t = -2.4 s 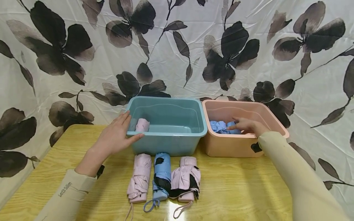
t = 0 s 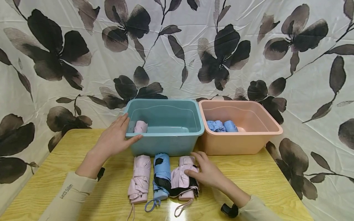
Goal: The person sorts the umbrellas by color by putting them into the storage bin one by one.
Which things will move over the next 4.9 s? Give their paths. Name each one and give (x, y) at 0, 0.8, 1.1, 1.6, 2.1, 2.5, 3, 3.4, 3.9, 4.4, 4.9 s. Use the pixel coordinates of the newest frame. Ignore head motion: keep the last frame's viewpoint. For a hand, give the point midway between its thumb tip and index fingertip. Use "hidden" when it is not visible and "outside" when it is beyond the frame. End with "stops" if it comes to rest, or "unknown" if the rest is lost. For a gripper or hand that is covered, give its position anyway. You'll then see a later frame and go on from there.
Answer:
loosely folded pink umbrella with black lining: (185, 178) (184, 179) (184, 178) (186, 175) (187, 154) (186, 127) (170, 106) (160, 108) (155, 119) (154, 124) (153, 128)
right hand: (182, 160) (176, 166) (177, 167) (180, 165) (187, 147) (189, 123) (172, 100) (160, 101) (152, 113) (149, 122) (149, 127)

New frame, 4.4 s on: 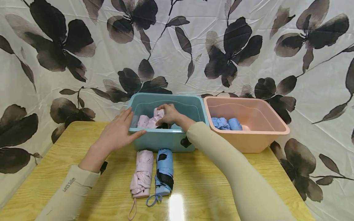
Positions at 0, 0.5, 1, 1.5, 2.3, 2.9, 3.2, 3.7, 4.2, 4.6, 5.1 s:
folded blue umbrella with black patches: (164, 172) (164, 172) (164, 172) (164, 172) (164, 172) (164, 172) (164, 172) (163, 175) (165, 180) (171, 175) (188, 154)
right hand: (152, 117) (152, 122) (151, 121) (149, 117) (161, 128) (161, 154) (159, 159) (154, 163) (155, 167) (162, 163) (184, 146)

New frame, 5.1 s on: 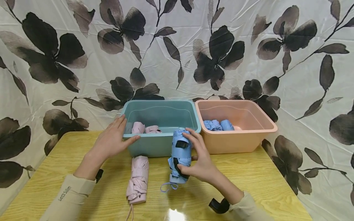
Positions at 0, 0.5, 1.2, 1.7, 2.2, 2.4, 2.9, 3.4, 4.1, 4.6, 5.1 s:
folded blue umbrella with black patches: (181, 156) (208, 126) (238, 105) (242, 115) (237, 122) (236, 122) (235, 124) stops
right hand: (176, 148) (205, 121) (233, 98) (233, 108) (230, 120) (229, 123) (231, 124) (229, 123) (222, 114) (201, 125) (162, 154)

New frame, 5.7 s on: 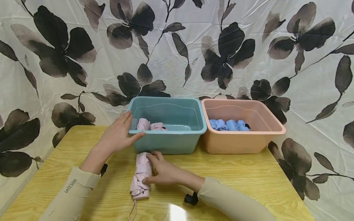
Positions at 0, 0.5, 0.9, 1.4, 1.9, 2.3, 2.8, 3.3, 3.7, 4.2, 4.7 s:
tightly rolled pink umbrella: (142, 176) (139, 176) (140, 181) (141, 182) (146, 174) (157, 148) (172, 118) (173, 106) (173, 113) (169, 121) (167, 124)
right hand: (140, 165) (131, 166) (132, 172) (133, 172) (141, 165) (154, 143) (169, 111) (170, 98) (168, 105) (163, 118) (163, 123)

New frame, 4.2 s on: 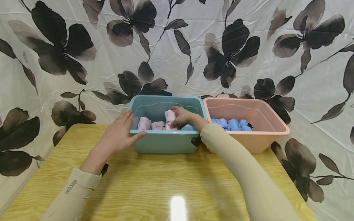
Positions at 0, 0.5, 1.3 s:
right hand: (165, 117) (164, 122) (161, 124)

